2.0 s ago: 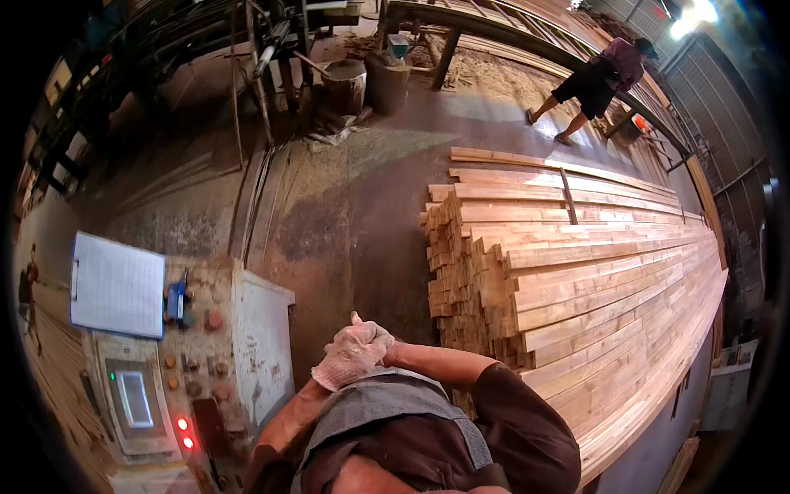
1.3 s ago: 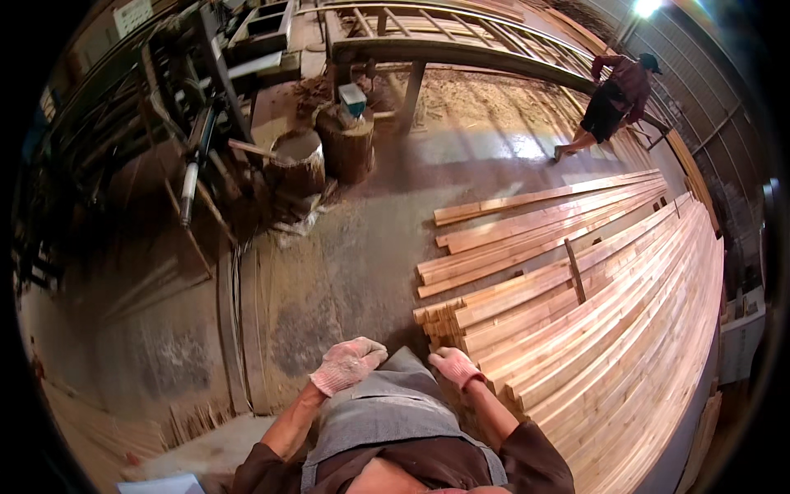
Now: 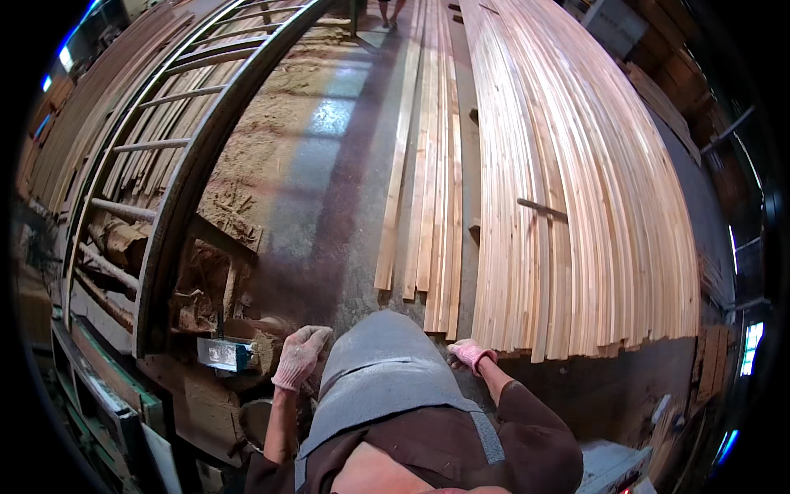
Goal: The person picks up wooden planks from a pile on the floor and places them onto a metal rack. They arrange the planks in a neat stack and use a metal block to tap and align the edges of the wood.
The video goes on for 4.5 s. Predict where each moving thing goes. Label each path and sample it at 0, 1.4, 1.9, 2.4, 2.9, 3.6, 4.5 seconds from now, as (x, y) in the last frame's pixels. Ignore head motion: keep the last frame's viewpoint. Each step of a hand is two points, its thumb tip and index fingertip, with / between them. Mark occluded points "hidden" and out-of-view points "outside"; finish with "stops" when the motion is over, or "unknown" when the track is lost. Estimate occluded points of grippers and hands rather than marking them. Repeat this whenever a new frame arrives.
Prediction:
long pale wooden plank: (400, 148) (400, 148) (400, 148) (400, 148) (377, 208) (400, 176) (301, 82)
left hand: (324, 333)/(330, 336) (358, 260)/(350, 267) (372, 264)/(364, 274) (370, 281)/(360, 276) (342, 264)/(347, 245) (345, 274)/(336, 268) (253, 225)/(255, 235)
right hand: (448, 348)/(449, 355) (402, 331)/(407, 337) (424, 367)/(417, 369) (417, 330)/(413, 332) (363, 275)/(384, 270) (387, 247)/(407, 255) (298, 164)/(297, 178)

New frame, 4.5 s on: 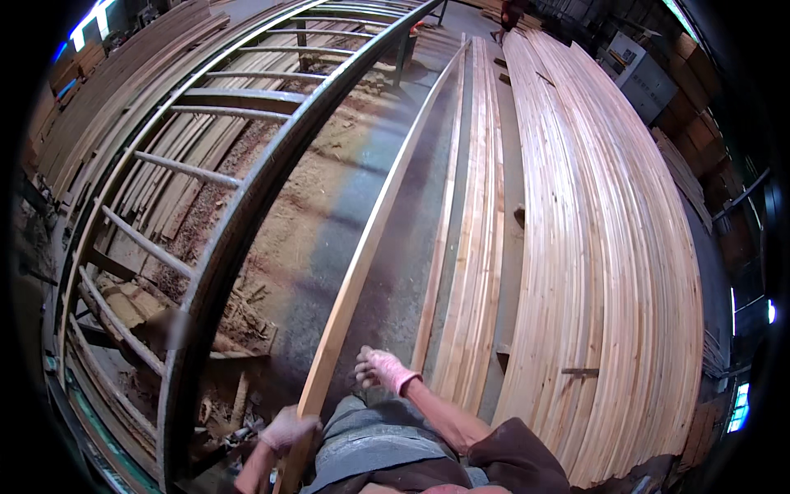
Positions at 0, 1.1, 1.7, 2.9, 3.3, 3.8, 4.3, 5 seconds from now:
long pale wooden plank: (373, 232) (423, 144) (396, 197) (386, 347) (433, 303) stops
long pale wooden plank: (497, 235) (497, 235) (497, 235) (497, 235) (470, 380) (480, 354) (462, 343) (395, 245)
left hand: (318, 421)/(317, 424) (336, 436)/(326, 426) (368, 290)/(366, 301) (429, 338)/(422, 344) (406, 409)/(402, 399) (412, 414)/(404, 409) (451, 372)/(452, 377) (298, 439)/(299, 439)
right hand: (363, 349)/(359, 359) (423, 188)/(406, 200) (364, 304)/(361, 318) (455, 462)/(452, 466) (453, 442)/(450, 448) (462, 447)/(457, 450) (417, 485)/(408, 486) (361, 320)/(353, 324)

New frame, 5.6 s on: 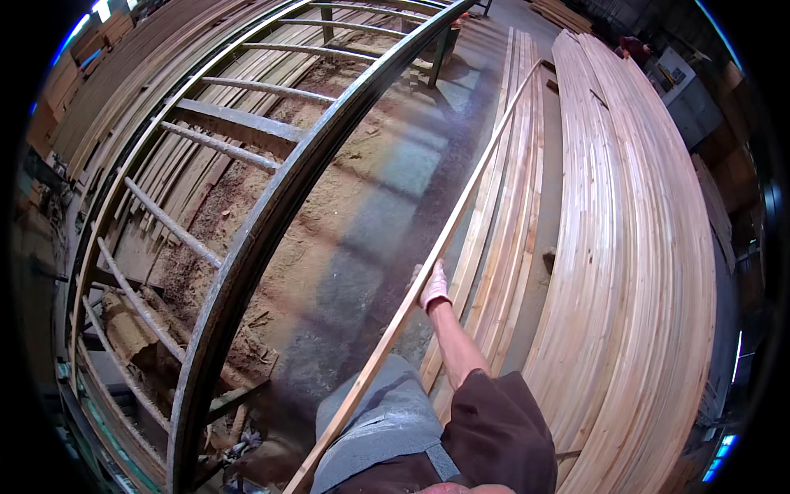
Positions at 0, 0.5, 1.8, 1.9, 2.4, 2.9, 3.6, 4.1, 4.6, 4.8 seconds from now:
long pale wooden plank: (434, 257) (431, 229) (208, 320) (207, 317) (214, 333) (190, 365) hidden hidden hidden hidden
left hand: outside outside (191, 354)/(180, 348) (194, 345)/(183, 342) (223, 329)/(213, 334) (223, 380)/(207, 381) outside outside outside outside
right hand: (441, 263)/(418, 272) (424, 271)/(397, 281) (307, 117)/(310, 116) (311, 113)/(313, 110) (264, 252)/(256, 240) (251, 248)/(241, 244) (249, 443)/(246, 441) outside outside outside

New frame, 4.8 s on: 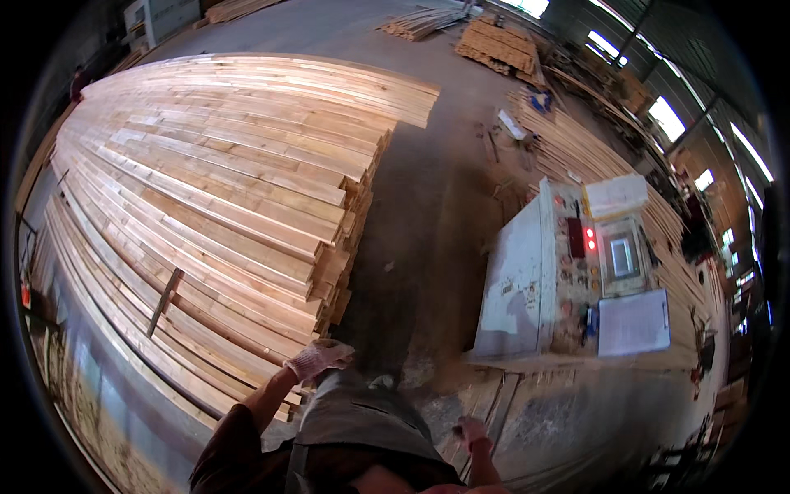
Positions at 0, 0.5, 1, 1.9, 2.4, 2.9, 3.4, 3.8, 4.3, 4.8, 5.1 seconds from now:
bundle of long wooden planks: (265, 70) (265, 70) (307, 94) (328, 69) (336, 51) (351, 34) (294, 47) (248, 72) (198, 107) (188, 119) (196, 107)
left hand: (346, 346)/(350, 350) (378, 207)/(379, 214) (419, 113)/(409, 123) (430, 81)/(426, 94) (398, 75)/(398, 84) (400, 52)/(393, 66) (345, 73)/(340, 90) (293, 101)/(297, 116) (254, 142)/(263, 159) (246, 149)/(257, 163) (254, 141)/(266, 157)
right hand: (455, 422)/(459, 420) (444, 259)/(444, 267) (428, 128)/(421, 140) (405, 122)/(400, 136) (414, 81)/(405, 94) (407, 59)/(396, 67) (358, 73)/(345, 86) (312, 108)/(302, 123) (286, 136)/(267, 160) (283, 134)/(260, 164) (287, 129)/(267, 157)

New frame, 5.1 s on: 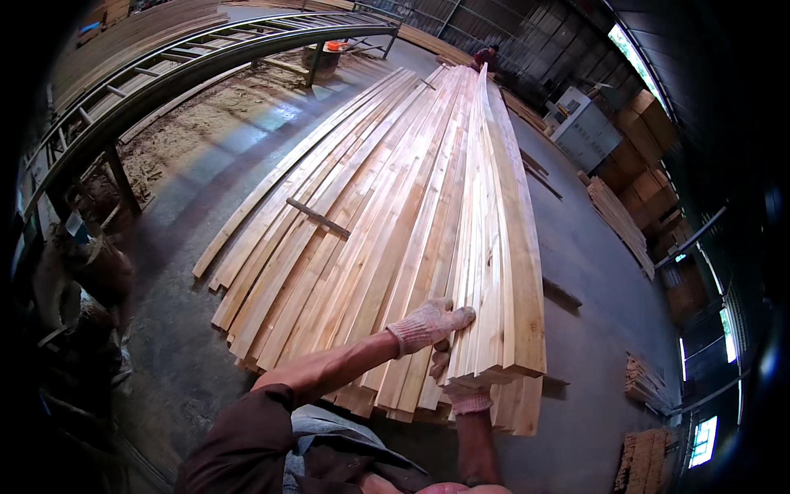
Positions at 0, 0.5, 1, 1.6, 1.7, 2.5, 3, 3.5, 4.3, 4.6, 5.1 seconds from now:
bundle of long wooden planks: (497, 228) (441, 219) (312, 195) (249, 167) (228, 161) (215, 120) (207, 97) (190, 85) (160, 83) (162, 93) (161, 93)
left hand: (470, 311)/(457, 327) (408, 313)/(402, 325) (265, 248)/(278, 278) (208, 227)/(224, 247) (187, 210)/(200, 231) (123, 197)/(126, 207) (117, 162)/(115, 180) (115, 124)/(112, 136) (81, 118)/(81, 125) (83, 128)/(82, 135) (84, 133)/(83, 139)
right hand: (493, 339)/(457, 327) (444, 343)/(399, 328) (290, 311)/(262, 295) (199, 280)/(208, 272) (187, 260)/(184, 256) (191, 162)/(179, 168) (197, 113)/(187, 115) (151, 95)/(144, 107) (110, 100)/(108, 104) (109, 126)/(108, 128) (110, 120)/(109, 128)

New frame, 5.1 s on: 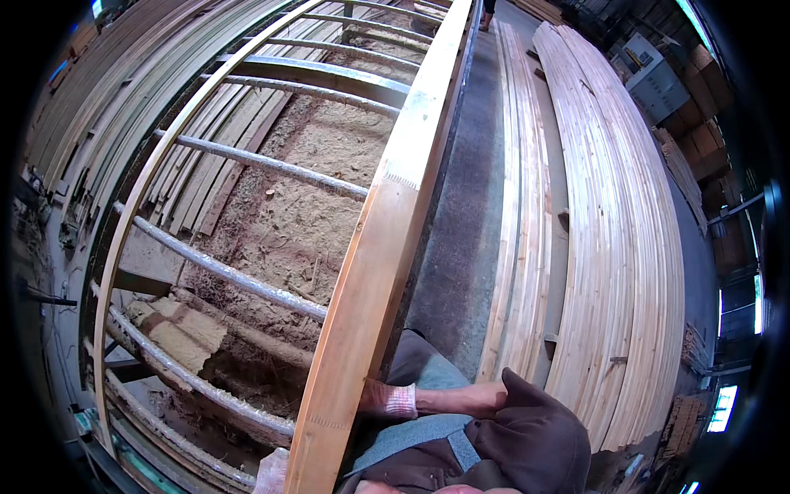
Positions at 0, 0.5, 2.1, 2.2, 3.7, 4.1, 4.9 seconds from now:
bundle of long wooden planks: (380, 241) (382, 242) (282, 432) (280, 428) (285, 418) (331, 290) (335, 247)
left hand: (287, 459)/(296, 467) (290, 466)/(299, 471) (333, 423)/(306, 433) (329, 422)/(303, 433) (339, 429)/(306, 433) (348, 440)/(307, 450) (347, 439)/(308, 452)
right hand: (331, 404)/(321, 397) (335, 401)/(324, 397) (251, 327)/(245, 307) (248, 327)/(244, 307) (273, 337)/(268, 310) (260, 358)/(273, 328) (264, 361)/(274, 331)

